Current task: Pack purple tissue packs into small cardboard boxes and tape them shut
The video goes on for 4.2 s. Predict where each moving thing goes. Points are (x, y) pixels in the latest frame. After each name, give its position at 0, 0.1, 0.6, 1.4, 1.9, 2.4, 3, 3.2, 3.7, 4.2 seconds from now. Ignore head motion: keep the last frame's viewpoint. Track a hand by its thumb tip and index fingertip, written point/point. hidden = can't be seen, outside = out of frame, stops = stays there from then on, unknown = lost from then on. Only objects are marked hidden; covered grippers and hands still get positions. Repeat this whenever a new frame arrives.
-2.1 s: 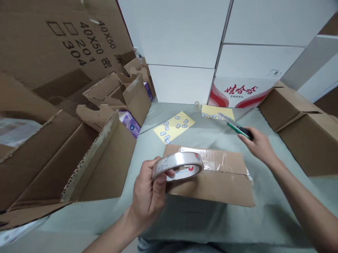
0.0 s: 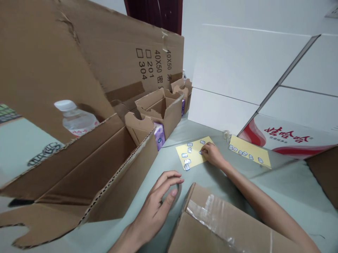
small brown cardboard box: (227, 228) (227, 228) (242, 249) (222, 206) (222, 213) (196, 201) outside outside outside outside
green utility knife: (253, 204) (254, 205) (258, 209) stops
small white and blue label sticker: (202, 152) (202, 152) (220, 153) outside hidden outside hidden hidden hidden hidden
left hand: (177, 188)/(185, 184) (176, 197)/(186, 187) outside/(200, 182) outside outside outside/(175, 219) (162, 220)/(182, 186) (162, 224)/(181, 188) (148, 233)/(173, 187) (148, 244)/(177, 196)
right hand: (199, 151)/(199, 146) (198, 151)/(199, 147) (221, 150)/(221, 153) outside outside outside unknown

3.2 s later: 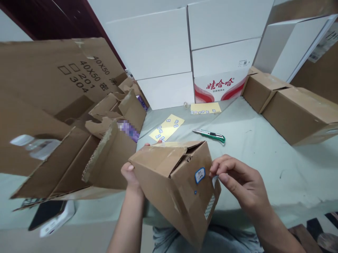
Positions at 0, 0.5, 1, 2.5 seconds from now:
small brown cardboard box: (177, 186) (175, 181) (179, 179) (177, 170)
small white and blue label sticker: (214, 181) (207, 186) (198, 180) hidden
left hand: (137, 163)/(148, 146) (132, 172)/(141, 147) (133, 174)/(144, 148) (128, 182)/(134, 145)
right hand: (220, 175)/(220, 181) (223, 177)/(222, 181) (220, 172)/(218, 174) (232, 202)/(225, 153)

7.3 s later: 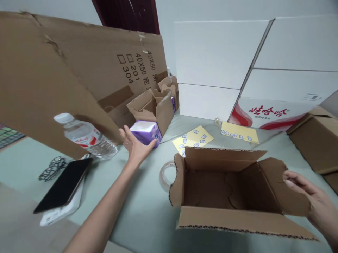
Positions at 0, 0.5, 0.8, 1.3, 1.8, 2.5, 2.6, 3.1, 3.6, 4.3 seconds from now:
small brown cardboard box: (230, 190) (231, 186) (231, 186) (228, 187) (229, 188) (229, 192) (226, 193) (220, 186) stops
purple tissue pack: (146, 134) (137, 115) (268, 157) (228, 186) hidden hidden hidden hidden hidden hidden
left hand: (157, 139)/(125, 127) (143, 135)/(153, 118) unknown

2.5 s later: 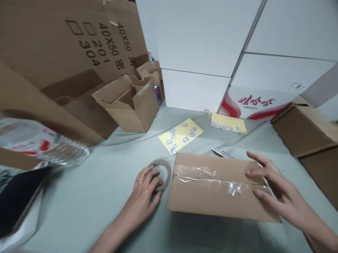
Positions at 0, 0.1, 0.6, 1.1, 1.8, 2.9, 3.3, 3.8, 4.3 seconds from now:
small brown cardboard box: (222, 187) (219, 189) (214, 186) (212, 185) (211, 185) (215, 185) (220, 193) (223, 180) (219, 179)
scrap of clear tape: (203, 171) (203, 171) (203, 171) (203, 171) (210, 174) (210, 174) (235, 132) hidden hidden
left hand: (158, 189)/(162, 181) (157, 187)/(162, 176) (226, 233)/(234, 218) (228, 234)/(238, 217) (232, 229)/(239, 215) (226, 230)/(233, 211) (232, 236)/(234, 223) (222, 208)/(225, 190) (218, 205)/(222, 184)
right hand: (253, 188)/(248, 177) (253, 195)/(246, 180) (248, 194)/(236, 194) (232, 179)/(234, 191) (226, 181)/(232, 192) (223, 178)/(226, 190) (241, 137)/(242, 140) (252, 177)/(241, 171) (265, 180)/(266, 189)

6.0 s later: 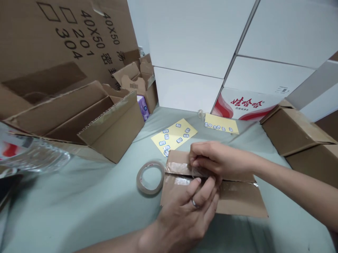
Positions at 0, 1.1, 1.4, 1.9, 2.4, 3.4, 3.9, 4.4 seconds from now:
small brown cardboard box: (211, 184) (222, 199) stops
scrap of clear tape: (196, 171) (209, 151) (211, 160) (212, 158) (200, 130) hidden hidden (197, 121)
left hand: (211, 210)/(220, 191) (200, 171)/(201, 158) (219, 170)/(212, 172) (214, 154)/(207, 167) (197, 122)/(210, 126) unknown
right hand: (196, 161)/(197, 168) (211, 142)/(214, 147) (218, 156)/(215, 164) (233, 176)/(211, 158) (196, 164)/(198, 128) (178, 155)/(178, 75) (174, 136)/(180, 82) (197, 118)/(198, 119)

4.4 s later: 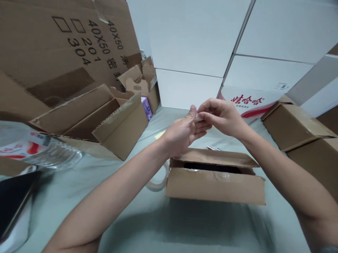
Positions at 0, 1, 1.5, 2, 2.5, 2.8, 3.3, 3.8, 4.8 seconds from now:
roll of clear tape: (157, 177) (157, 177) (157, 177) (157, 177) (156, 174) (156, 174) (153, 174) (154, 175) (232, 156)
small brown cardboard box: (214, 176) (214, 176) (220, 193) (218, 177) (219, 176) (222, 178) stops
scrap of clear tape: (198, 117) (207, 115) hidden hidden hidden hidden hidden hidden hidden
left hand: (201, 107)/(214, 118) (173, 191)/(173, 170) (172, 232)/(173, 233) (181, 168)/(178, 154) (146, 185)/(159, 169) (147, 190)/(157, 187) (158, 172)/(166, 169) (147, 181)/(159, 174) (225, 168)/(221, 159)
right hand: (198, 114)/(199, 115) (208, 114)/(207, 116) (230, 141)/(233, 148) (256, 175)/(231, 168) (245, 178)/(231, 167) (246, 177)/(233, 170) (245, 173)/(237, 170) (246, 173)/(237, 171) (246, 173)/(234, 170)

